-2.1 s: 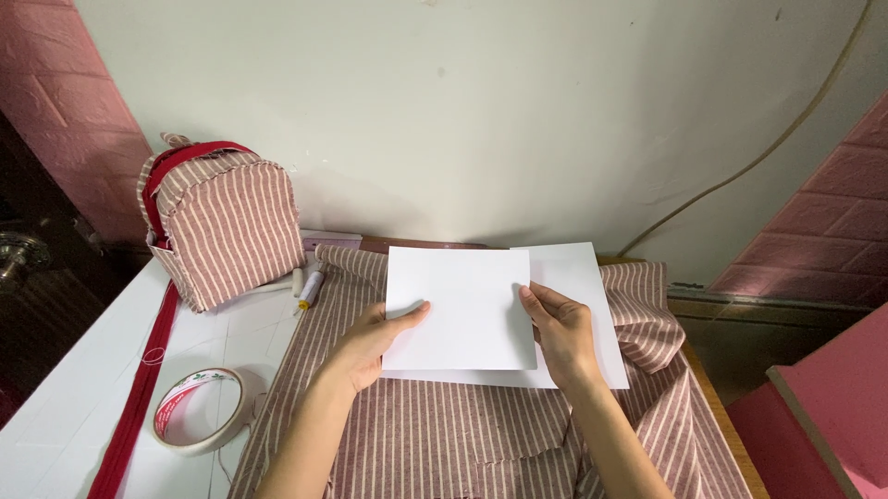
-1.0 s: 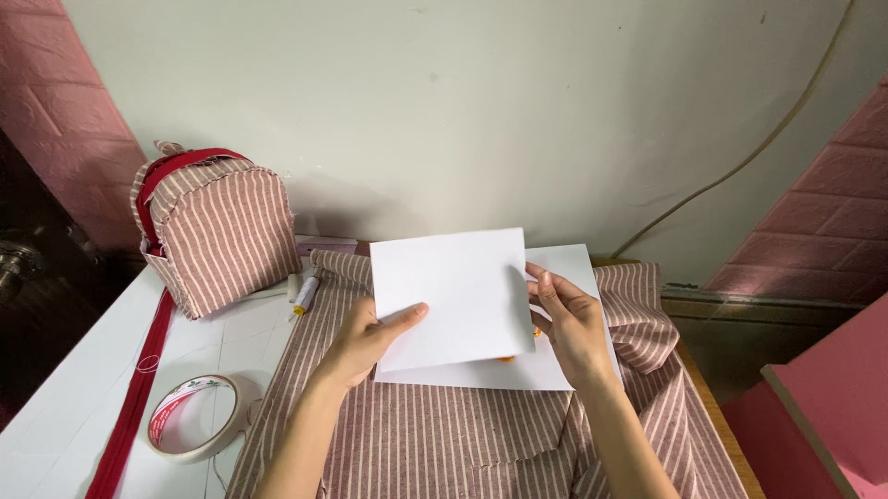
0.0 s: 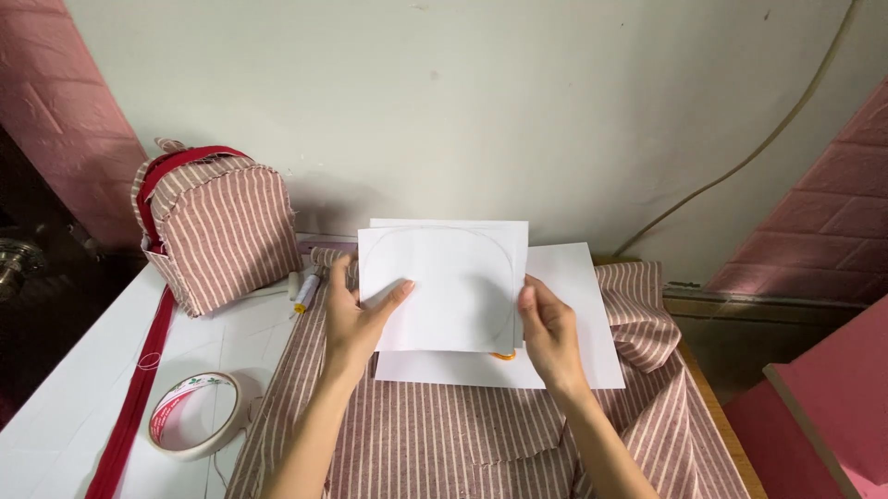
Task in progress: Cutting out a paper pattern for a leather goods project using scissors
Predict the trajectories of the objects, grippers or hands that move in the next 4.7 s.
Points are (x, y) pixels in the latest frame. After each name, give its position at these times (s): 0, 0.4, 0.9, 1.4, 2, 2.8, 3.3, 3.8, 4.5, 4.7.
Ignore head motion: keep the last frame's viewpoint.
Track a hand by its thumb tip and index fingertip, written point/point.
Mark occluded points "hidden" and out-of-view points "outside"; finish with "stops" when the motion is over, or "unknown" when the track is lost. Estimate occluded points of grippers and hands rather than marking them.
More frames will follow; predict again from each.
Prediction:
white paper pattern sheets with drawn oval: (443, 287) (454, 287) (456, 288) (459, 285) (448, 297) (452, 299) (452, 298) (449, 316) (389, 226) (372, 221)
orange-handled scissors: (504, 355) (504, 355) (504, 355) (504, 355) (504, 355) (504, 355) (504, 355) (498, 337) (490, 314) (504, 314)
left hand: (407, 282)/(350, 259) (383, 277)/(398, 283) (387, 276)/(401, 278) (416, 289)/(409, 284) (423, 298)/(399, 314) (428, 309)/(416, 319) (434, 294)/(420, 317) (427, 335)/(422, 319) (384, 269)/(364, 251) (371, 263)/(350, 247)
right hand: (525, 284)/(505, 273) (508, 294)/(507, 280) (509, 296)/(508, 286) (509, 293)/(511, 280) (517, 290)/(508, 286) (522, 296)/(519, 288) (525, 295)/(519, 287) (523, 291)/(515, 283) (504, 348)/(510, 344) (521, 347)/(524, 342)

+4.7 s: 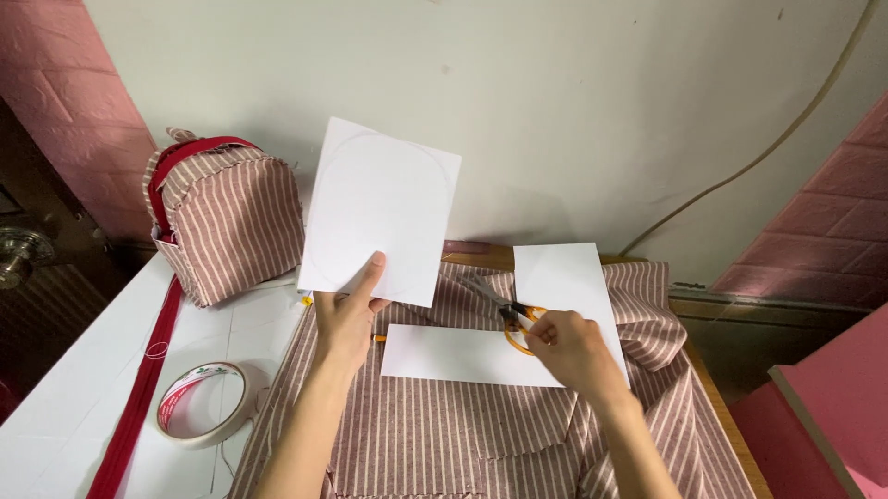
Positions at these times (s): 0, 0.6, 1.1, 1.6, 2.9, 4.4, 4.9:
white paper pattern sheets with drawn oval: (380, 215) (389, 216) (402, 218) (412, 222) (449, 240) stops
orange-handled scissors: (509, 310) (518, 262) (535, 285) (494, 307) (515, 295) (526, 287) (535, 284)
left hand: (379, 256)/(357, 240) (391, 260)/(371, 247) (401, 267)/(374, 244) (410, 272)/(390, 246) (445, 290)/(440, 283) (440, 292)/(428, 268) (441, 291)/(430, 254)
right hand: (526, 344)/(529, 339) (507, 296)/(499, 297) (484, 322)/(499, 302) (489, 323)/(461, 329) (504, 304)/(506, 352) (511, 296)/(522, 353) (524, 295)/(508, 341)

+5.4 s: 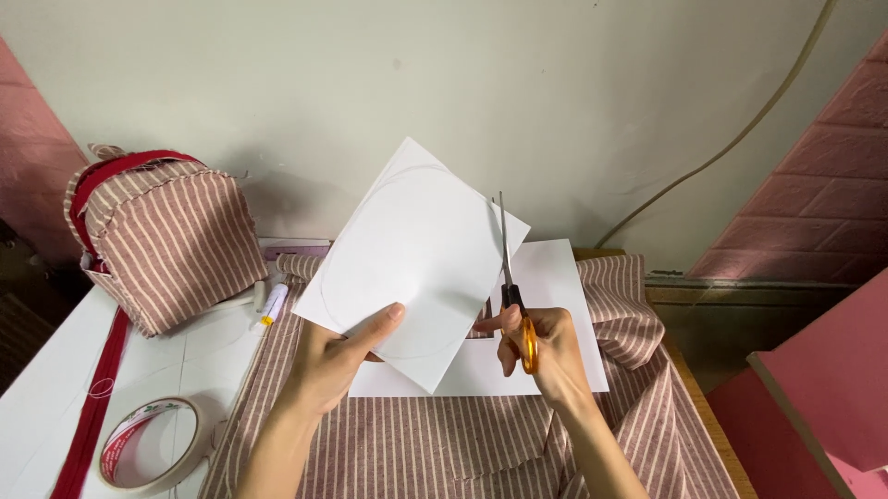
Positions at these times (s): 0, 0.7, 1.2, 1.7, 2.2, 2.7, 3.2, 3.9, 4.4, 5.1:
white paper pattern sheets with drawn oval: (412, 265) (405, 269) (396, 269) (396, 275) (402, 284) (395, 296) (385, 294) (376, 307) (376, 311) (372, 331)
orange-handled scissors: (511, 291) (505, 294) (508, 294) (512, 298) (517, 296) (517, 305) (509, 303) (496, 308) (495, 305) (497, 314)
left hand: (398, 312)/(389, 264) (386, 317)/(373, 258) (376, 315)/(363, 252) (374, 318)/(370, 261) (379, 328)/(372, 263) (370, 341)/(364, 265) (354, 335)/(354, 263) (341, 331)/(360, 275) (342, 336)/(357, 290) (334, 351)/(351, 305)
right hand: (508, 303)/(495, 364) (500, 310)/(498, 373) (502, 316)/(480, 342) (505, 323)/(497, 343) (517, 321)/(494, 338) (518, 329)/(535, 382) (508, 327)/(486, 350) (493, 334)/(478, 354) (492, 334)/(483, 348) (487, 346)/(498, 375)

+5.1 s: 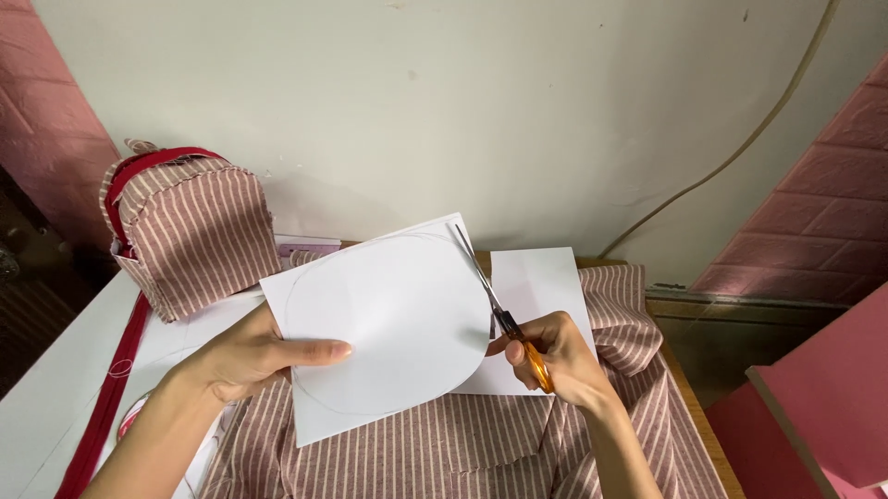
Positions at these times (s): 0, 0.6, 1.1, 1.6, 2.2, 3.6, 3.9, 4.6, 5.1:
white paper pattern sheets with drawn oval: (383, 324) (368, 336) (358, 337) (393, 266) (376, 223) (403, 220) (410, 227) (396, 224) (388, 222)
orange-handled scissors: (502, 315) (506, 325) (505, 332) (508, 304) (485, 299) stops
left hand: (347, 340)/(364, 299) (328, 354)/(350, 308) (321, 345)/(342, 301) (321, 273)/(330, 275) (383, 256)/(355, 223) (396, 239)/(362, 219) (402, 249)/(376, 253) (386, 240)/(372, 244) (378, 236)/(353, 253)
right hand: (492, 345)/(501, 374) (506, 360)/(499, 369) (507, 370)/(502, 377) (499, 328)/(500, 346) (489, 338)/(493, 366) (490, 324)/(455, 357) (493, 315)/(449, 331) (478, 317)/(457, 342) (480, 322)/(497, 377)

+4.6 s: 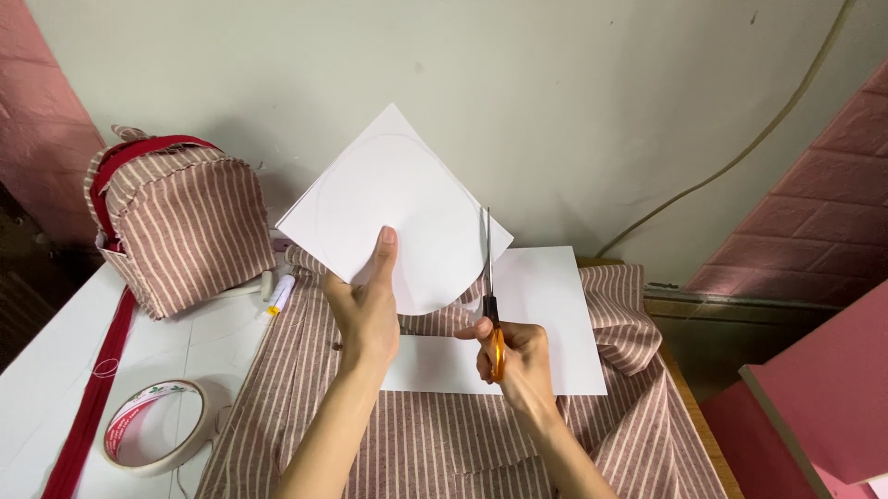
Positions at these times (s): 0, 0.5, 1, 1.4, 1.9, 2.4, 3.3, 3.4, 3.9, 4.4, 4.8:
white paper pattern sheets with drawn oval: (397, 220) (389, 218) (407, 230) (406, 228) (392, 228) (402, 236) (409, 251) (410, 251) (423, 265) (428, 275) (435, 286)
orange-handled scissors: (490, 302) (492, 302) (502, 303) (503, 301) (494, 305) (497, 302) (501, 300) (502, 301) (507, 298) (511, 298) (518, 299)
left hand: (388, 237)/(371, 240) (378, 233)/(351, 249) (406, 237)/(385, 235) (403, 238)/(381, 237) (394, 225)/(355, 236) (396, 241)/(362, 251) (405, 250)/(378, 252) (419, 242)/(375, 254) (423, 259)/(380, 266) (436, 266)/(399, 270) (429, 281)/(394, 271)
right hand: (480, 317)/(456, 341) (482, 322)/(498, 378) (495, 317)/(477, 341) (494, 316)/(475, 338) (481, 328)/(474, 344) (485, 322)/(475, 342) (493, 325)/(514, 374) (485, 318)/(506, 365) (490, 315)/(515, 364) (497, 312)/(516, 368) (516, 317)/(516, 366)

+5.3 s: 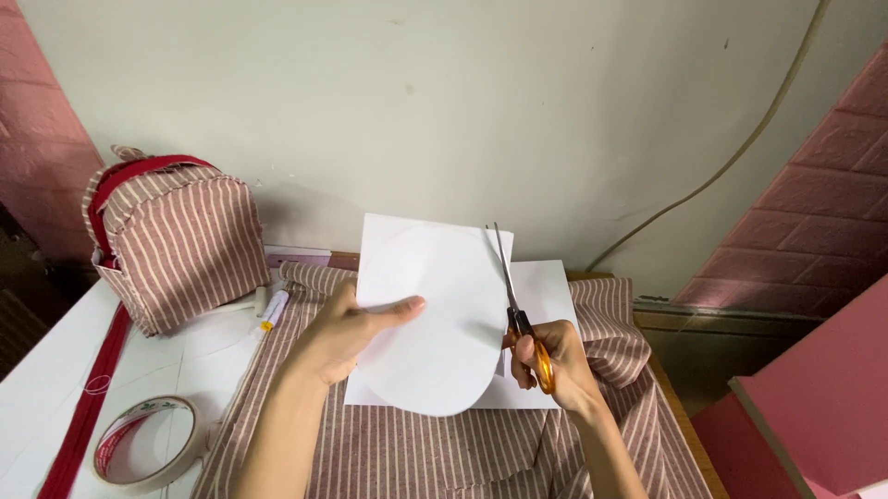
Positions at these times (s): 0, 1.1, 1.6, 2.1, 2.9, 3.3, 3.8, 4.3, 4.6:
white paper pattern sheets with drawn oval: (431, 313) (392, 325) (381, 323) (355, 326) (359, 344) (363, 355) (367, 357) stops
orange-handled scissors: (518, 316) (499, 329) (494, 326) (481, 330) (483, 334) (488, 341) (500, 344) (498, 340) (503, 348)
left hand: (424, 308)/(368, 292) (383, 313)/(392, 295) (377, 310)/(383, 291) (353, 312)/(362, 287) (361, 329)/(371, 298) (366, 339)/(377, 304) (373, 337)/(378, 306) (378, 333)/(377, 311) (375, 330)/(351, 297)
right hand: (519, 333)/(523, 385) (497, 365)/(473, 366) (482, 356)/(466, 359) (484, 374)/(480, 384) (491, 375)/(490, 390) (495, 380)/(463, 380) (503, 375)/(518, 401) (505, 380)/(502, 397) (500, 381)/(512, 402)

